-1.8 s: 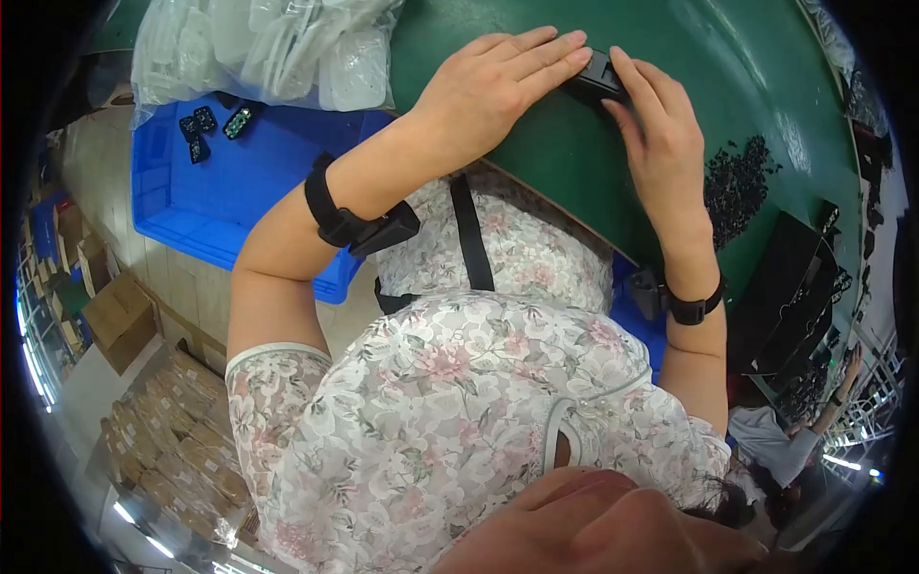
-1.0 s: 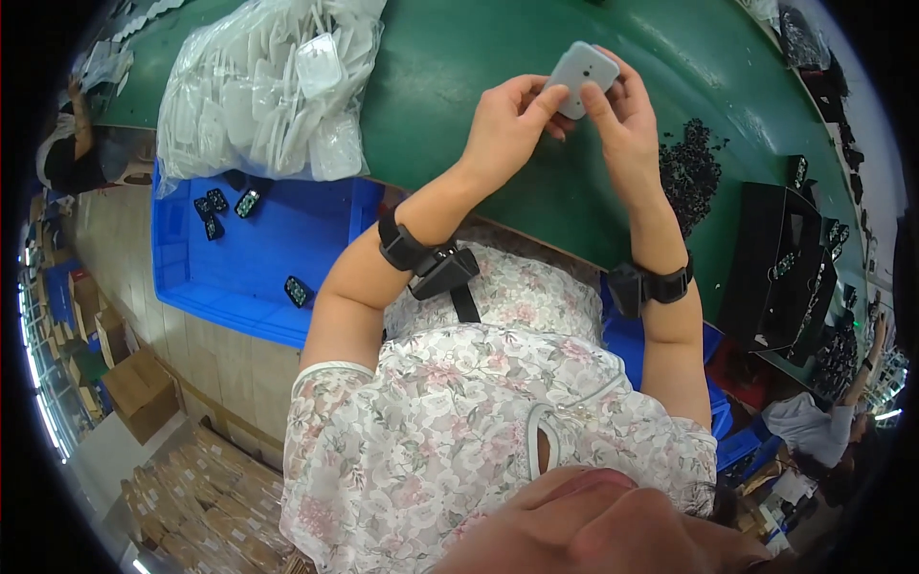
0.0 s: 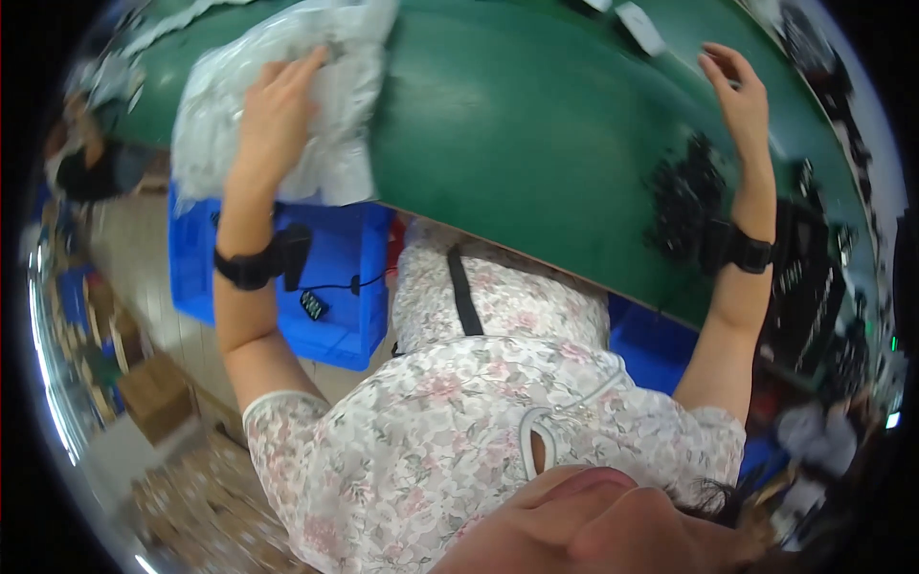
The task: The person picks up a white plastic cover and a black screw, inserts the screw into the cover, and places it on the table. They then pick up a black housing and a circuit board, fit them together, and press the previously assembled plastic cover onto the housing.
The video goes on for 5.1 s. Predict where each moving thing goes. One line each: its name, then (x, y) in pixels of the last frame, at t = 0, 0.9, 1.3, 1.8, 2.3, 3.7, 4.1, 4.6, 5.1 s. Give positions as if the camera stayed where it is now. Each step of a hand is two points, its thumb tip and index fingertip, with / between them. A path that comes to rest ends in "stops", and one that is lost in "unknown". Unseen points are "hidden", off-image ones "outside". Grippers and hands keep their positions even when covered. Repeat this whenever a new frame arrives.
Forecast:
white plastic cover: hidden (311, 89) (433, 72) (581, 134) (582, 130) (588, 157) (588, 156) (577, 164) (579, 173)
left hand: (303, 99)/(320, 50) (299, 78)/(302, 55) (412, 71)/(417, 45) (573, 125)/(586, 115) (572, 136)/(585, 128) (569, 169)/(574, 164) (567, 171)/(573, 165) (564, 169)/(561, 170) (556, 174)/(570, 158)
right hand: (704, 58)/(705, 45) (659, 167)/(670, 151) (686, 164)/(682, 145) (630, 149)/(631, 146) (591, 143)/(594, 149) (597, 175)/(602, 176) (591, 172)/(600, 175) (589, 175)/(607, 167) (587, 174)/(598, 167)

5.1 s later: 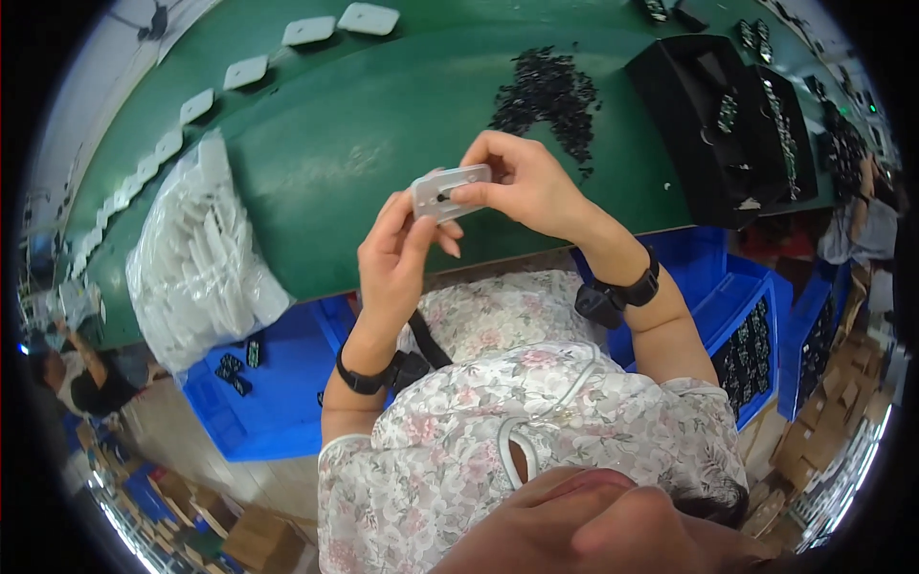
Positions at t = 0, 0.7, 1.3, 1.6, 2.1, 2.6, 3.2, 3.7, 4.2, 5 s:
white plastic cover: (451, 192) (357, 198) (386, 175) (355, 173) (355, 196) (363, 179) (373, 160) (405, 46) (474, 0) (424, 8)
black screw: (442, 197) (356, 195) (390, 174) (360, 169) hidden hidden hidden hidden hidden hidden
black housing: (689, 17) (669, 19) (421, 127) (383, 141) (357, 181) (364, 189) (358, 150) (379, 38) (471, 14) (421, 24)
left hand: (430, 209)/(437, 183) (362, 191)/(326, 170) (372, 199)/(369, 158) (362, 198)/(343, 158) (350, 207)/(332, 159) (347, 222)/(360, 173) (372, 177)/(342, 147) (315, 172)/(303, 160) (225, 239)/(210, 207) (297, 199)/(294, 193)
right hand: (456, 191)/(466, 174) (646, 6)/outside (433, 130)/(418, 103) (416, 143)/(394, 113) (398, 168)/(363, 146) (402, 176)/(361, 166) (371, 129)/(357, 116) (424, 32)/(410, 6) outside (512, 115)/(517, 110)

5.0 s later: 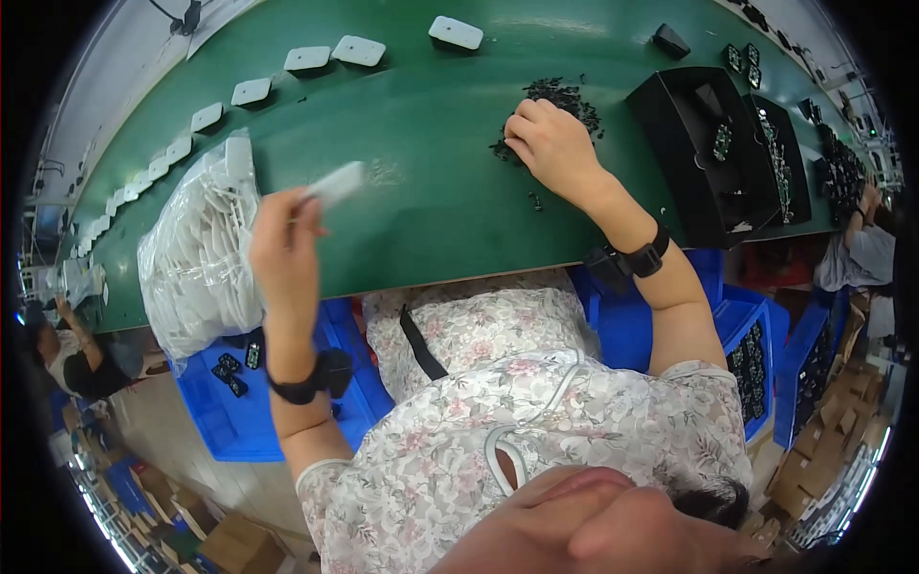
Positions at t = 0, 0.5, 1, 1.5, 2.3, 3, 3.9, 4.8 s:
white plastic cover: (335, 185) (435, 180) (456, 166) (445, 165) (453, 208) (445, 177) (455, 198) (366, 191)
black screw: hidden hidden (505, 142) (455, 166) (449, 193) (439, 193) (445, 205) (366, 189)
left hand: (310, 201)/(308, 196) (419, 183)/(420, 169) (446, 174)/(452, 158) (447, 178)/(447, 159) (447, 202)/(445, 193) (434, 203)/(432, 195) (432, 212)/(439, 198) (374, 213)/(351, 179)
right hand: (514, 138)/(519, 133) (510, 127)/(516, 122) (509, 130)/(510, 125) (468, 164)/(464, 155) (477, 193)/(456, 184) (453, 193)/(461, 193) (461, 206)/(476, 192) (653, 144)/(662, 89)

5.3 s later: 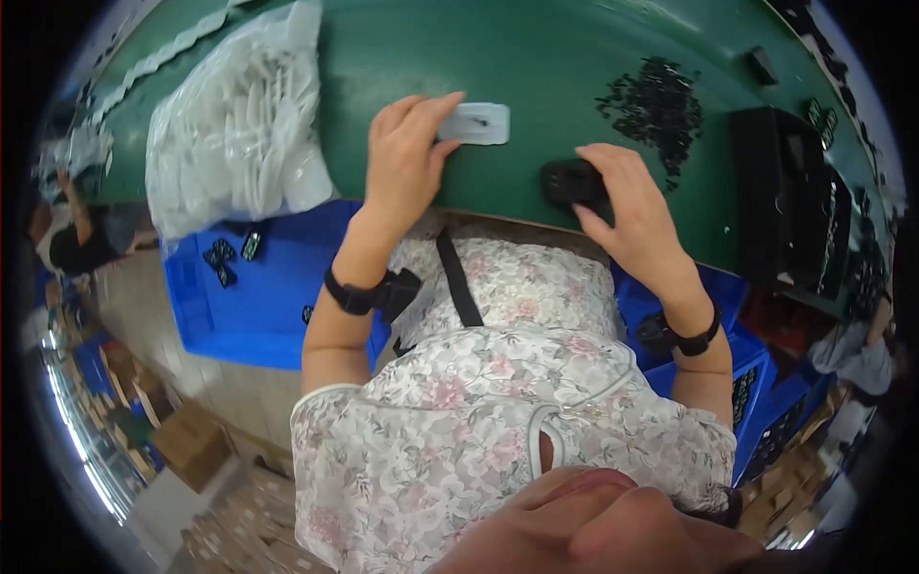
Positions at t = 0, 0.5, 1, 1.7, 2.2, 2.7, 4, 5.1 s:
white plastic cover: (475, 123) (460, 127) (481, 103) (514, 68) outside hidden outside outside
black housing: (574, 182) (495, 126) (457, 127) (492, 49) (633, 2) hidden outside outside
clear bag of white covers: (237, 132) (237, 132) (237, 132) (237, 132) (237, 132) (229, 124) (221, 161) (249, 158)
left hand: (444, 138)/(453, 95) (463, 136)/(472, 90) (439, 146)/(476, 106) (510, 82)/(518, 84) (258, 118)/(247, 99) (265, 138)/(263, 119) (264, 192)/(243, 216) (357, 241)/(321, 249)
right hand: (590, 205)/(584, 156) (542, 147)/(534, 102) (522, 141)/(496, 102) (537, 79)/(540, 37) outside (585, 175)/(555, 140) (324, 71)/(306, 70) (372, 103)/(370, 95)

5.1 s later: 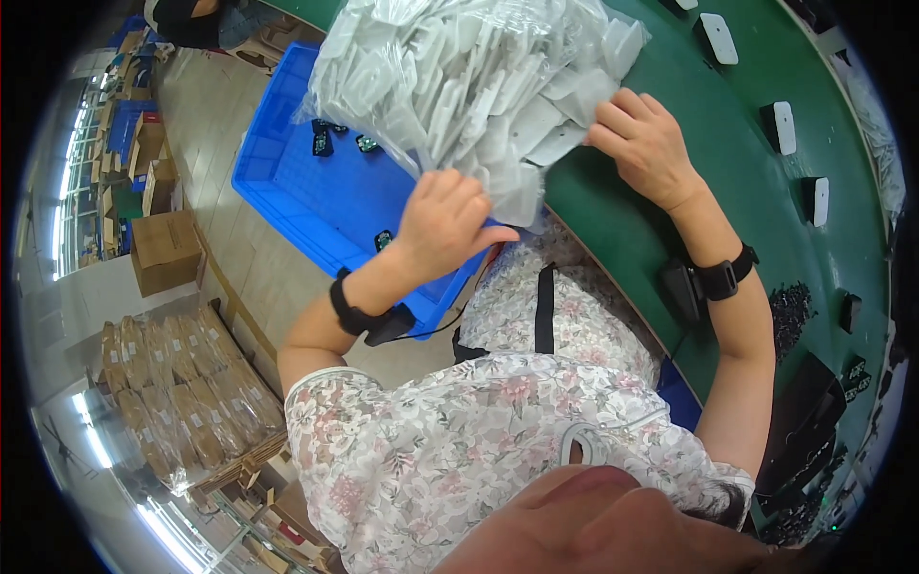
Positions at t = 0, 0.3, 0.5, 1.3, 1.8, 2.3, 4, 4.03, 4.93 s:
clear bag of white covers: (467, 86) (449, 72) (435, 52) (468, 37) (482, 22) stops
bunch of white plastic covers: hidden hidden hidden (605, 96) (646, 102) (602, 92) stops
white plastic cover: hidden hidden hidden hidden hidden (640, 107) (701, 266) (701, 267) (698, 254)
left hand: (511, 224)/(482, 210) (524, 144)/(503, 140) (530, 122)/(524, 116) (409, 9)/outside (639, 107)/(619, 77) (631, 107)/(667, 80) (697, 261)/(699, 261) (696, 263)/(701, 261) (687, 261)/(687, 252)
right hand: (597, 135)/(605, 132) (580, 99)/(580, 79) (513, 40)/(491, 20) (637, 150)/(623, 124) (743, 216)/(745, 199) (755, 312)/(771, 304) (707, 277)/(720, 272) (708, 277)/(719, 273) (696, 266)/(699, 273)

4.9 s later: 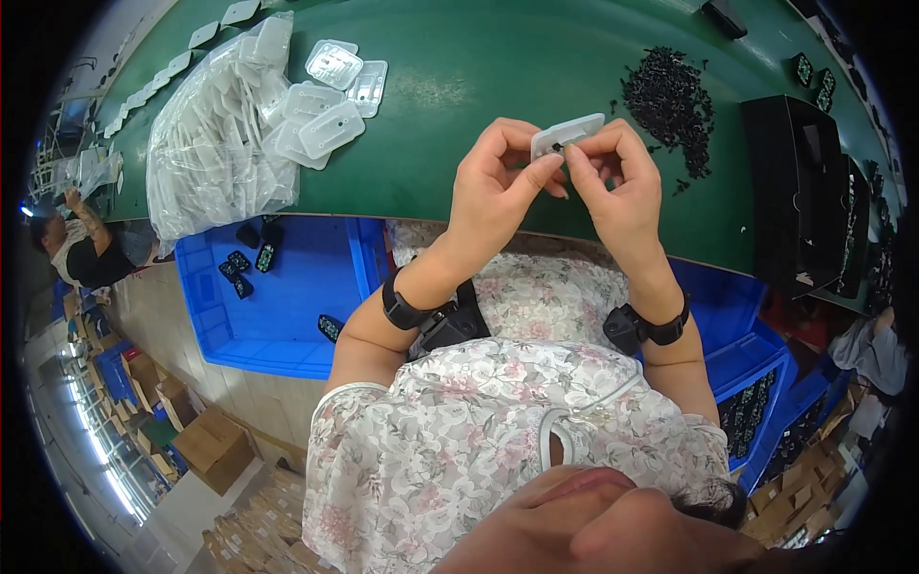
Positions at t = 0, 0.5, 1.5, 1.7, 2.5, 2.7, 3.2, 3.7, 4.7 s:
white plastic cover: (567, 135) (571, 159) (394, 113) (402, 111) (506, 129) (518, 132) (530, 112) (543, 91) outside
black screw: (557, 146) (563, 166) (392, 107) (401, 106) (509, 128) (527, 131) hidden hidden hidden
black housing: hidden hidden (767, 255) (822, 232) (592, 199) (571, 151) (531, 133) (528, 66) hidden
white plastic cover: (333, 63) (333, 63) (333, 63) (333, 63) (333, 63) (333, 63) (333, 63) (333, 63) (342, 45)
left hand: (551, 155)/(545, 147) (554, 169)/(545, 164) (379, 75)/(385, 77) (396, 96)/(371, 66) (485, 148)/(494, 99) (500, 148)/(513, 95) (475, 152)/(514, 116) (520, 112)/(508, 82) (341, 56)/(339, 28)
right hand: (570, 150)/(580, 153) (578, 174)/(595, 145) (767, 266)/(765, 228) (812, 233)/(825, 206) (608, 219)/(600, 186) (598, 179)/(589, 141) (558, 149)/(532, 117) (563, 94)/(569, 53) outside

